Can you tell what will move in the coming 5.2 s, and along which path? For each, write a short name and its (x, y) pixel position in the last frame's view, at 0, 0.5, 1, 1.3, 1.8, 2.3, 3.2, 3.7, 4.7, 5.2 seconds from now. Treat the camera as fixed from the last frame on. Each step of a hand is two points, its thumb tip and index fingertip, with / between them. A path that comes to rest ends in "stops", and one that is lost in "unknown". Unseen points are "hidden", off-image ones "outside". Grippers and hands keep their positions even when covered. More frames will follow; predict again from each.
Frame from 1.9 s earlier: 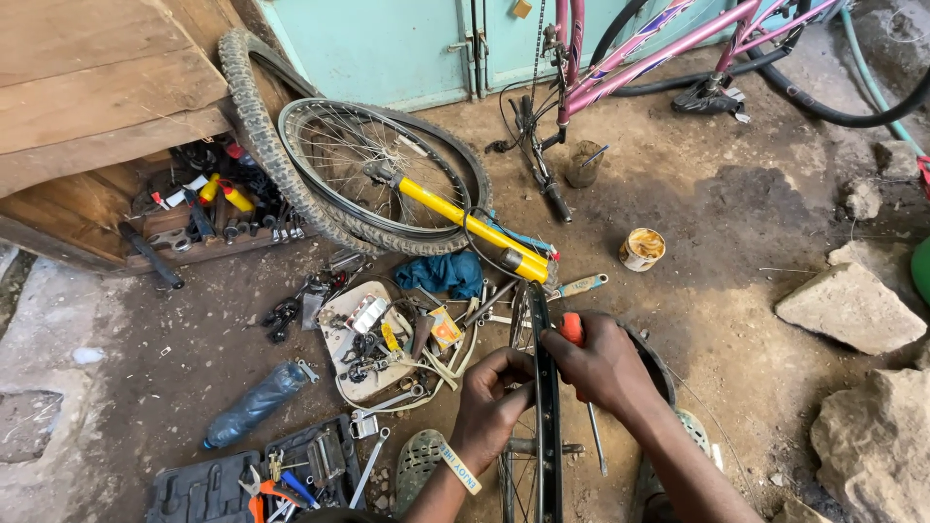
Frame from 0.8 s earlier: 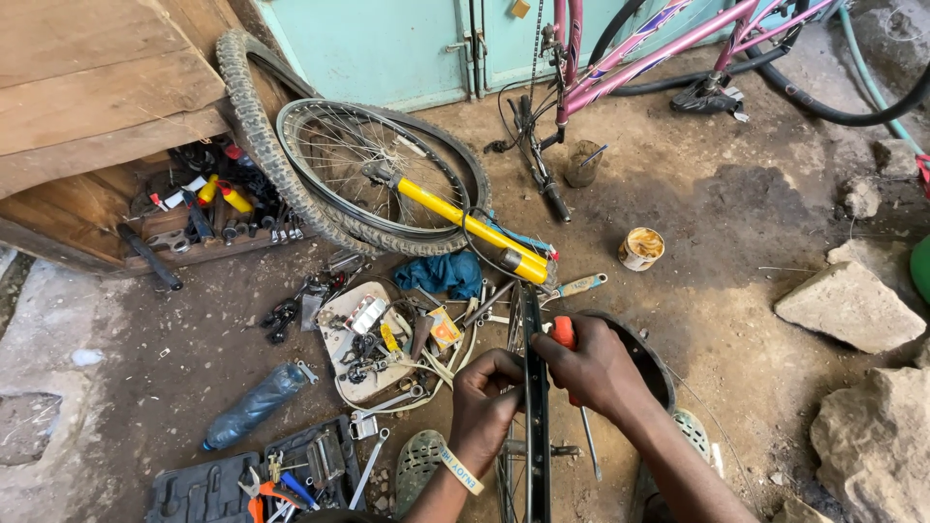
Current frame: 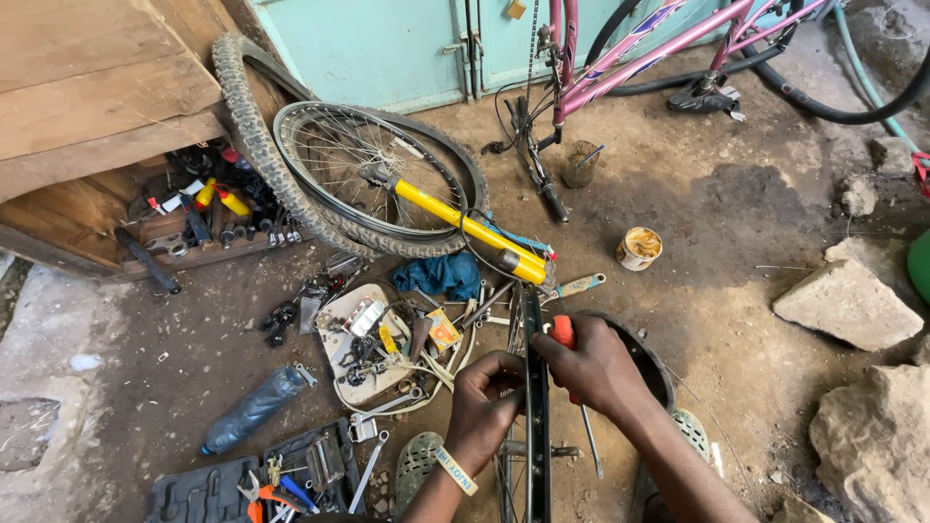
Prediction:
black spoked bicycle wheel without a tire: (538, 421) (538, 420) (552, 427) (551, 426) (537, 426) (536, 423) (510, 400) (502, 412) (516, 418) (531, 413)
screwdriver with a red-orange handle: (575, 391) (578, 378) (566, 374) (565, 374) (548, 381) (550, 370) (622, 464) (641, 358) (561, 380) (594, 296)
left hand: (538, 391)/(532, 380) (532, 391)/(529, 387) (545, 395)/(541, 389) (542, 388)/(551, 381) (519, 395)/(518, 392) (528, 405)/(533, 400) (533, 381)/(522, 392) (527, 365)/(521, 380) (516, 353)/(525, 348) (546, 376)/(547, 369)
right hand: (539, 337)/(558, 360) (536, 340)/(555, 342) (553, 393)/(571, 387) (550, 388)/(564, 385) (537, 388)/(552, 386) (516, 375)/(562, 376) (626, 442)/(636, 447) (646, 318)/(646, 326) (515, 323)/(532, 345) (605, 222)/(621, 229)

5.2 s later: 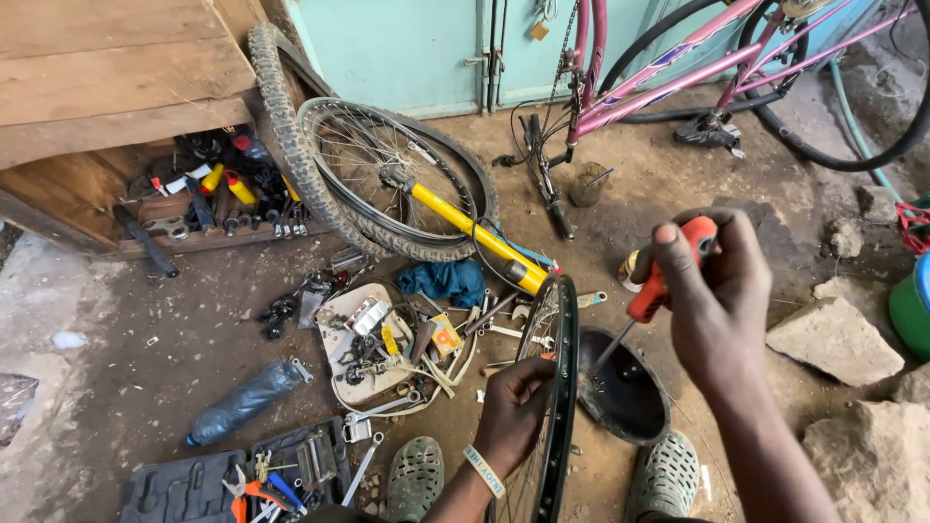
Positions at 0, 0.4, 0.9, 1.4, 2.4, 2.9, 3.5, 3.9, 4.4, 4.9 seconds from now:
black spoked bicycle wheel without a tire: (554, 415) (563, 415) (558, 409) (551, 410) (562, 403) (568, 407) (581, 403) stops
screwdriver with a red-orange handle: (644, 304) (610, 313) (690, 352) (599, 398) (610, 378) (623, 381) (616, 380) (618, 377) (610, 375) (608, 374)
left hand: (571, 381)/(571, 374) (580, 394)/(560, 396) (579, 393)/(583, 385) (556, 406)/(557, 400) (570, 391)/(576, 382) (579, 397)/(576, 385) (584, 399)/(581, 397) (591, 394)/(600, 384) (593, 388)/(576, 394) (588, 391)/(589, 393)
right hand: (662, 234)/(675, 242) (602, 253)/(610, 259) (718, 256)/(728, 300) (566, 322)/(585, 351) (584, 311)/(592, 320) (594, 312)/(604, 339) (591, 310)/(600, 333) (599, 309)/(604, 328) (585, 304)/(597, 326) (585, 303)/(591, 326)

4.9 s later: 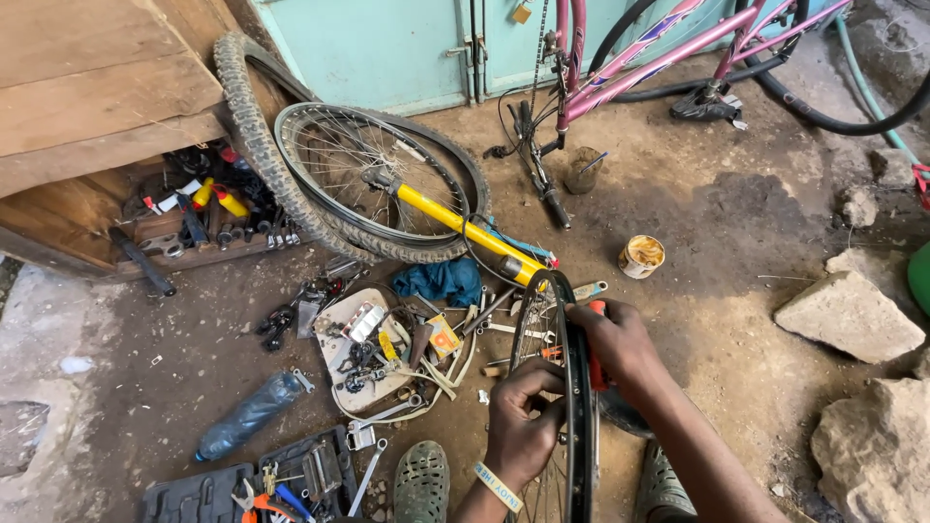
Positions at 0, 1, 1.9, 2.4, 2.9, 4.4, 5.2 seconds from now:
black spoked bicycle wheel without a tire: (573, 407) (546, 407) (556, 406) (542, 406) (545, 407) (551, 403) (539, 405)
left hand: (575, 398)/(576, 400) (562, 390)/(556, 385) (572, 390)/(575, 372) (567, 382)/(552, 378) (566, 384)/(546, 387) (565, 391)/(570, 382) (556, 384)/(555, 380)

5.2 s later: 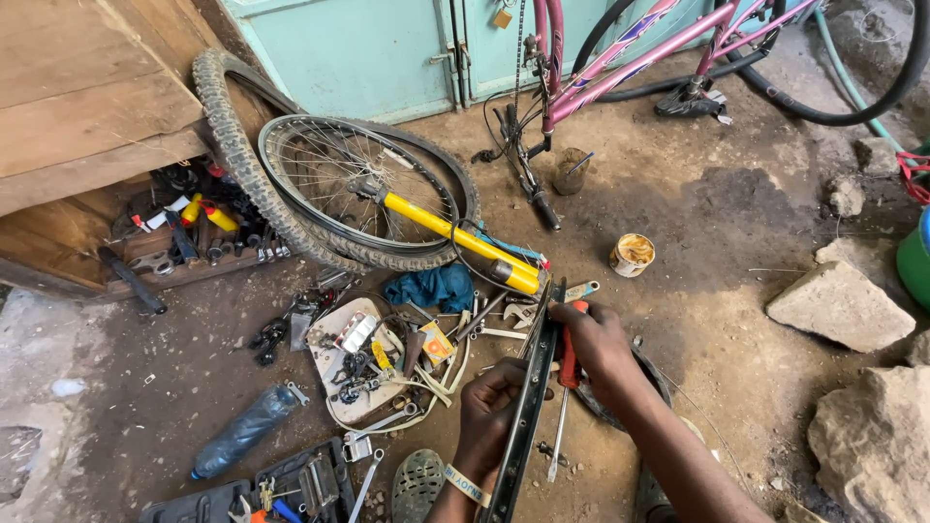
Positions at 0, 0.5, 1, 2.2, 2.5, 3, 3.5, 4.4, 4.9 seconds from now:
black spoked bicycle wheel without a tire: (526, 411) (511, 414) (532, 420) (536, 414) (522, 419) (522, 415) (511, 414) (540, 412) (546, 421)
screwdriver with a red-orange handle: (567, 378) (559, 370) (557, 379) (649, 382) (631, 398) (568, 409) (555, 422) (640, 306) (557, 335)
left hand: (542, 389)/(541, 385) (534, 375)/(526, 378) (543, 394)/(540, 385) (531, 386)/(530, 384) (529, 376)/(526, 373) (509, 364)/(499, 359) (497, 358)/(497, 350) (526, 389)/(530, 396) (542, 408)/(537, 421)
right hand: (553, 304)/(559, 316) (527, 377)/(530, 365) (543, 392)/(557, 392) (644, 346)/(645, 353) (590, 311)/(587, 339) (530, 335)/(539, 366) (506, 350)/(531, 376) (667, 232)/(672, 230) (551, 278)/(568, 269)

